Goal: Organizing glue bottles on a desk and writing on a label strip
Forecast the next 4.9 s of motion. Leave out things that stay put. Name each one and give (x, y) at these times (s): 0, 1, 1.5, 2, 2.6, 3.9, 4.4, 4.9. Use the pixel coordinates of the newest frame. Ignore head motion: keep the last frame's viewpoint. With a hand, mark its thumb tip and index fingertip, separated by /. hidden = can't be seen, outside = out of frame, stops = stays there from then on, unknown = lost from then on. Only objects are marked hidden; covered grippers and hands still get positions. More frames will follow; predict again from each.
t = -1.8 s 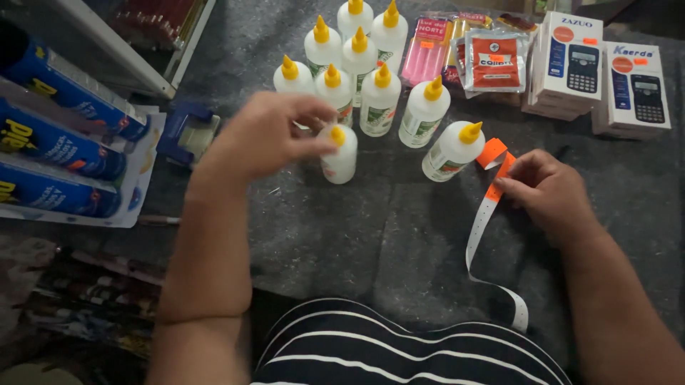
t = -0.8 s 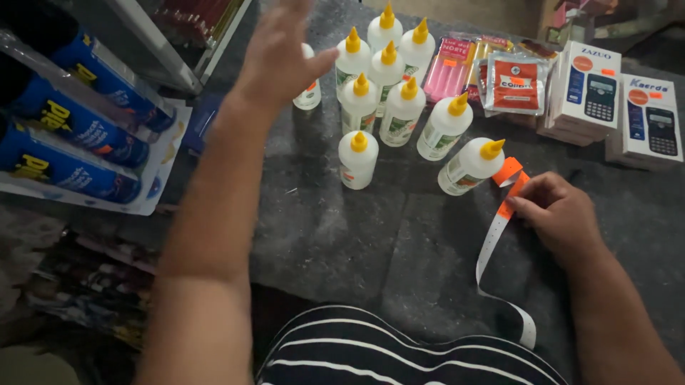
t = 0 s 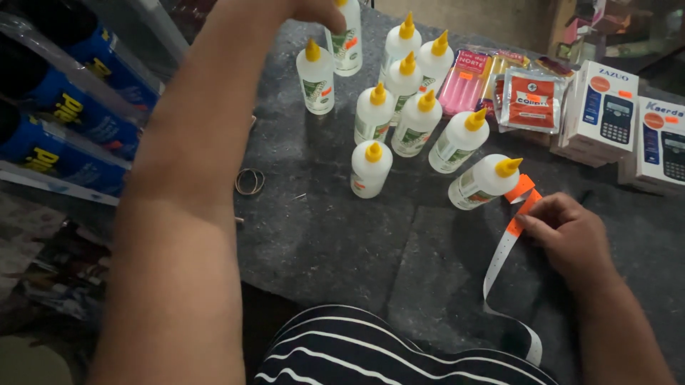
white glue bottle with yellow cap: (345, 38) (372, 72) stops
white glue bottle with yellow cap: (402, 42) hidden hidden (323, 21) stops
white glue bottle with yellow cap: (404, 81) (404, 81) (404, 81) (404, 81) (385, 60) (352, 17) stops
white glue bottle with yellow cap: (374, 113) (374, 113) (374, 113) (374, 113) (374, 113) (376, 122) (383, 58) (387, 21)

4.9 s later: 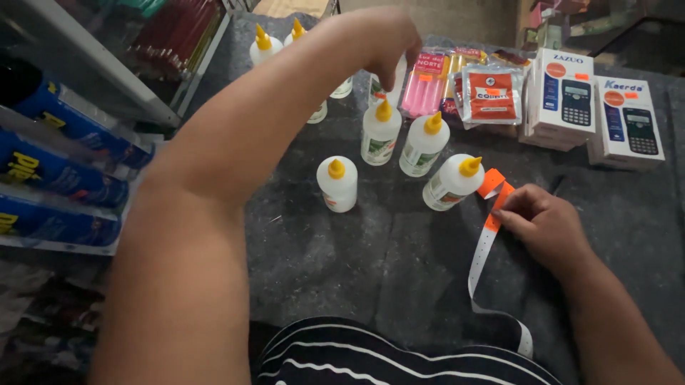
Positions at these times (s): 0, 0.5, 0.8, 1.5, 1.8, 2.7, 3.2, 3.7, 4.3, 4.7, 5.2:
white glue bottle with yellow cap: (387, 77) (354, 70) (343, 90) (337, 66) stops
white glue bottle with yellow cap: (380, 132) (380, 132) (380, 132) (359, 137) (294, 133) (276, 120) stops
white glue bottle with yellow cap: (338, 184) (338, 184) (338, 184) (338, 184) (338, 184) (329, 147) (314, 105) stops
white glue bottle with yellow cap: (424, 144) (424, 144) (424, 144) (424, 144) (424, 144) (424, 144) (424, 144) (411, 142) (352, 115) (350, 104) (350, 104)
white glue bottle with yellow cap: (453, 182) (453, 182) (453, 182) (453, 182) (453, 182) (453, 182) (453, 182) (453, 182) (453, 182) (453, 182) (389, 161)
left hand: (387, 91)/(409, 58) (364, 70)/(370, 40) (350, 93)/(340, 66) (354, 141)/(377, 115) (290, 138)/(312, 115) (323, 163)/(329, 128) (358, 133)/(347, 87) (410, 141)/(437, 115) (342, 109)/(367, 90) (447, 198)/(465, 132) (394, 187)/(396, 137)

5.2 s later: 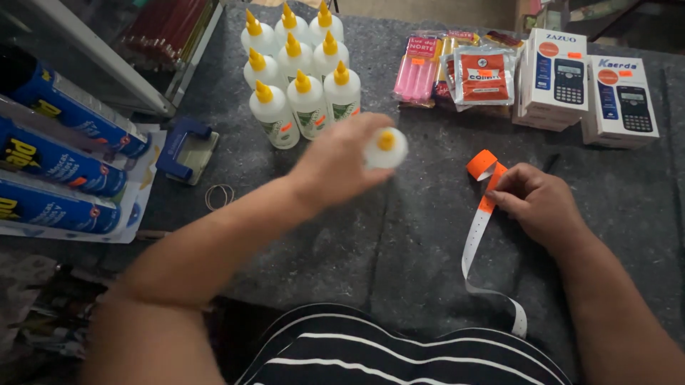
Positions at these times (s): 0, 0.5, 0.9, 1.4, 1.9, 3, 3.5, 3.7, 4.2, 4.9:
white glue bottle with yellow cap: (384, 149) (333, 130) stops
roll of orange price labels: (484, 166) (484, 167) (484, 165) (485, 165) (486, 162) (496, 159) (489, 162) (499, 173) (473, 174) (464, 186)
white label backing strip: (466, 268) (467, 270) (467, 269) (466, 270) (466, 267) (478, 266) (478, 267) (480, 268) (504, 255) (532, 263)
left hand: (390, 174)/(391, 124) (342, 148)/(329, 99) (336, 147)/(320, 93) (421, 223)/(407, 221) (491, 172)/(474, 141) (505, 177)/(494, 166) (493, 178)/(476, 165) (513, 180)/(482, 147) (505, 163)/(502, 157) (504, 173)/(504, 167)
right hand: (490, 198)/(499, 195) (490, 198)/(501, 196) (491, 198)/(500, 195) (491, 193)/(501, 191) (496, 189)/(503, 187) (524, 164)/(532, 150) (525, 170)/(535, 150) (518, 176)/(528, 153) (511, 173)/(518, 162) (512, 178)/(512, 177)

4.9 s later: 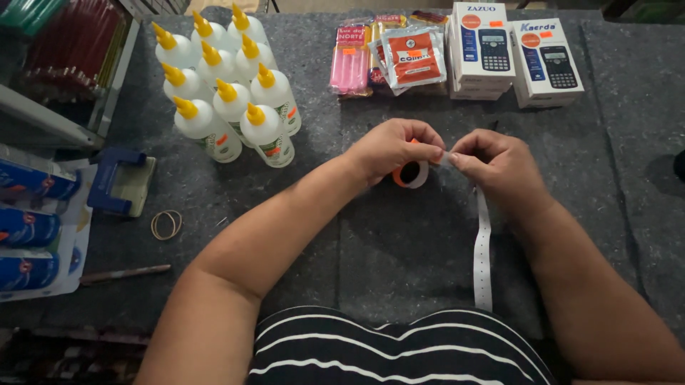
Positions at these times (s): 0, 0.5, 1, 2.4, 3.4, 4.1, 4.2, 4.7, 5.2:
roll of orange price labels: (410, 172) (413, 173) (417, 171) (411, 163) (401, 160) (392, 171) (392, 172) (393, 179) (397, 176)
white label backing strip: (483, 235) (481, 234) (472, 235) (462, 229) (561, 221) (588, 230) stops
left hand: (444, 153)/(443, 147) (445, 153)/(445, 150) (445, 151)/(446, 145) (439, 136)/(438, 130) (406, 95)/(427, 118) (419, 104)/(431, 120) (421, 105)/(432, 121) (433, 132)/(437, 132) (426, 137)/(435, 124)
right hand: (451, 157)/(451, 155) (448, 156)/(450, 154) (445, 152)/(447, 150) (451, 148)/(456, 138) (532, 125)/(543, 109) (396, 189)/(398, 181) (394, 190)/(396, 181) (385, 193)/(394, 185) (393, 191)/(403, 183)

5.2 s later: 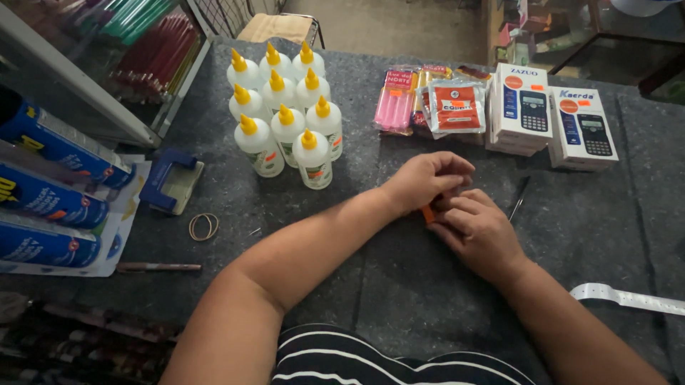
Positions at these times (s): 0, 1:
roll of orange price labels: (430, 212) (470, 175)
right hand: (427, 227)/(437, 220) (483, 190)/(490, 183)

